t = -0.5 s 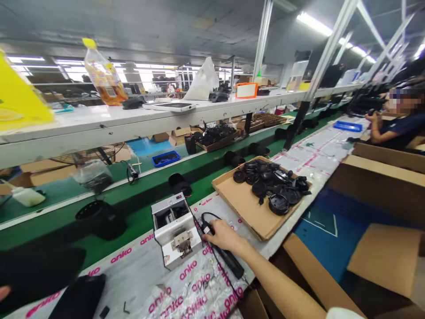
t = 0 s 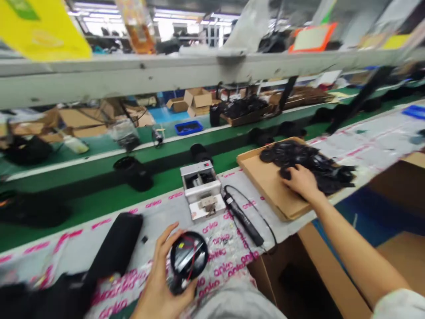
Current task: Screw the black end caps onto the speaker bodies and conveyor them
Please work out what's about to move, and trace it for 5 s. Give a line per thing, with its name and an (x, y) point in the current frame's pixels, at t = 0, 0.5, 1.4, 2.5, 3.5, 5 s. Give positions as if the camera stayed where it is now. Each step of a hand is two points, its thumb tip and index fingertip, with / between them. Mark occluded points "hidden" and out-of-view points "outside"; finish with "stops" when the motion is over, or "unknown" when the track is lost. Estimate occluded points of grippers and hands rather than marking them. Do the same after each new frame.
black end cap with strap: (288, 174) (271, 189) (219, 234) hidden (202, 224) (189, 258)
left hand: (190, 270)/(180, 237) (197, 285)/(176, 239) (190, 252)/(183, 261) (194, 246)/(196, 247) (194, 247)/(195, 251) (187, 265)/(193, 246)

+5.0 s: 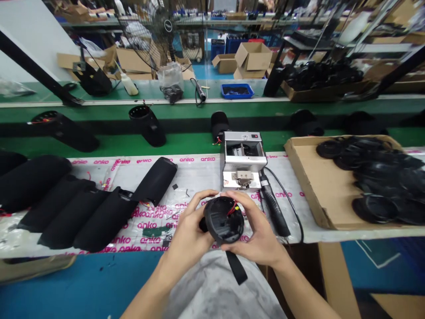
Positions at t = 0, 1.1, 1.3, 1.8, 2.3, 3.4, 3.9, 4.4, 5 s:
black end cap with strap: (224, 219) (215, 220) (218, 218) (217, 218) (220, 215) (220, 221) stops
left hand: (216, 223)/(227, 209) (193, 220)/(206, 202) (197, 215)/(210, 198) (198, 221)/(201, 206) (209, 240)/(203, 202) (209, 202)/(226, 203) (209, 204)/(228, 201) (210, 205)/(228, 204) (228, 199)/(234, 208)
right hand: (219, 254)/(229, 194) (232, 228)/(231, 208) (228, 230)/(233, 207) (229, 227)/(233, 208) (230, 225)/(234, 208) (229, 247)/(237, 212) (237, 236)/(234, 211) (239, 228)/(235, 212) (233, 238)/(235, 214)

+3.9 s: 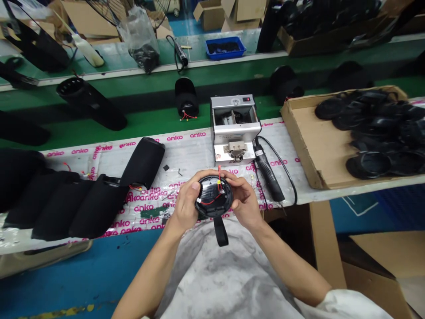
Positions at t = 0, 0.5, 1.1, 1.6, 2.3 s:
left hand: (198, 179)/(219, 175) (199, 180)/(220, 177) (217, 172)/(226, 181) (218, 173)/(232, 194) (219, 173)/(234, 191)
right hand: (230, 207)/(227, 184) (231, 199)/(228, 184) (225, 210)/(227, 186) (225, 214)/(235, 190) (231, 220)/(220, 162)

